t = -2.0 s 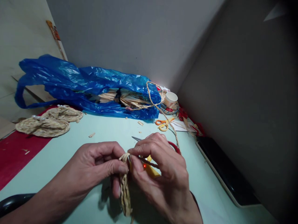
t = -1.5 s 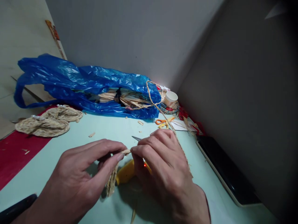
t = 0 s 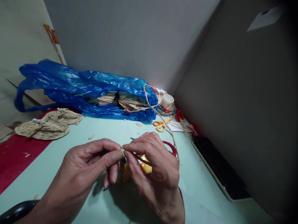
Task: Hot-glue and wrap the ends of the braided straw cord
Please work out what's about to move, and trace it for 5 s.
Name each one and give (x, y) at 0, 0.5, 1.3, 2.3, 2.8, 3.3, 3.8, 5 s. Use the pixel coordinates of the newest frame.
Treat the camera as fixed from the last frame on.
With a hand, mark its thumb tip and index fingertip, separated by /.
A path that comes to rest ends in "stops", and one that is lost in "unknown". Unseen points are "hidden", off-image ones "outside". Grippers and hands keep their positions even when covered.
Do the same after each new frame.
braided straw cord: (122, 162) (125, 159) (126, 162) (116, 147) (116, 144) (118, 146) (117, 155) (119, 144)
left hand: (126, 152)/(125, 157) (134, 156)/(126, 151) (129, 152)/(125, 145) (111, 134)/(106, 125) (114, 138)/(112, 126) (122, 140)/(118, 137) (123, 156)/(118, 151) (112, 135)/(113, 137)
right hand: (128, 150)/(124, 153) (130, 153)/(121, 152) (131, 150)/(135, 146) (134, 156)/(122, 155) (133, 151)/(125, 151) (138, 153)/(128, 148) (140, 151)/(130, 148) (146, 140)/(138, 139)

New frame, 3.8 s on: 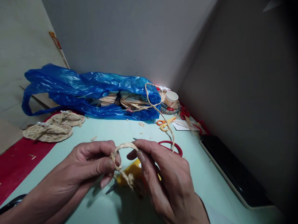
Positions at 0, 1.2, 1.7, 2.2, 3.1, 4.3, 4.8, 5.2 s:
braided straw cord: (116, 159) (119, 146) (124, 133) (128, 126) (123, 129) (108, 140) (118, 146) (119, 145)
left hand: (123, 160)/(118, 154) (112, 136)/(114, 139) unknown
right hand: (141, 154)/(130, 151) (147, 142)/(138, 141) (147, 137)/(140, 138) (148, 132)/(143, 133) (143, 136)/(138, 138) (144, 153)/(139, 163) (143, 152)/(153, 174) (120, 164)/(126, 161)

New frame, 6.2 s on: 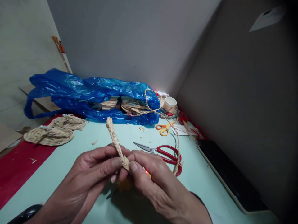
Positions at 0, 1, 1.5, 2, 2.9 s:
left hand: (129, 157)/(128, 151) (132, 157)/(127, 151) (125, 151)/(120, 151) (118, 144)/(115, 139) (114, 142)/(110, 139)
right hand: (127, 161)/(124, 188) (126, 162)/(133, 179) (137, 150)/(131, 166) (153, 145)/(146, 146) (172, 192)/(187, 221)

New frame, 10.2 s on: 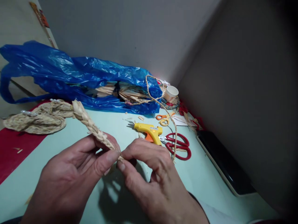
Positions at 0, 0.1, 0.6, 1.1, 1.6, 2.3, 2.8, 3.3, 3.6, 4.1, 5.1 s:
braided straw cord: (109, 146) (109, 143) (110, 141) (112, 144) (119, 142) (123, 153) (123, 150) (124, 153) (125, 155) (122, 148) (117, 151)
left hand: (125, 149)/(114, 143) (123, 144)/(114, 142) (118, 142)/(112, 145) (125, 153)/(118, 151) (128, 150)/(125, 146) (127, 144)/(120, 141) (131, 145)/(126, 140) (127, 145)/(124, 148) (131, 149)/(127, 152) (133, 156)/(125, 153) (125, 144)/(117, 141)
right hand: (117, 161)/(116, 173) (115, 164)/(111, 169) (121, 161)/(116, 161) (120, 164)/(124, 181) (122, 163)/(112, 176) (156, 130)/(157, 152) (136, 149)/(141, 161) (139, 145)/(153, 172) (145, 150)/(138, 162) (117, 159)/(136, 167) (106, 173)/(117, 153)

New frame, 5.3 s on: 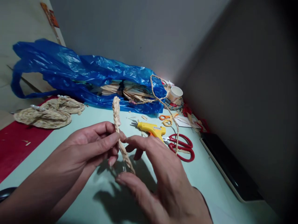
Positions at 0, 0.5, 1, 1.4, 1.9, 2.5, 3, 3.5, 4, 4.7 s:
braided straw cord: (121, 146) (115, 139) (115, 141) (113, 144) (109, 145) (131, 154) (136, 162) (138, 163) (134, 153) (131, 150)
left hand: (130, 135)/(124, 131) (119, 127)/(116, 123) (113, 133)/(111, 122) (116, 130)/(117, 122) (115, 112)/(119, 114) (140, 154)/(137, 146) (147, 156)/(146, 155) (151, 154)/(151, 151) (137, 142)/(137, 148) (126, 137)/(125, 139)
right hand: (115, 178)/(124, 143) (140, 162)/(149, 182) (138, 186)/(124, 184) (147, 170)/(140, 176) (143, 178)/(129, 181) (150, 155)/(146, 158) (148, 153)/(146, 150) (149, 153)/(140, 149) (149, 148)/(141, 146) (148, 151)/(142, 146)

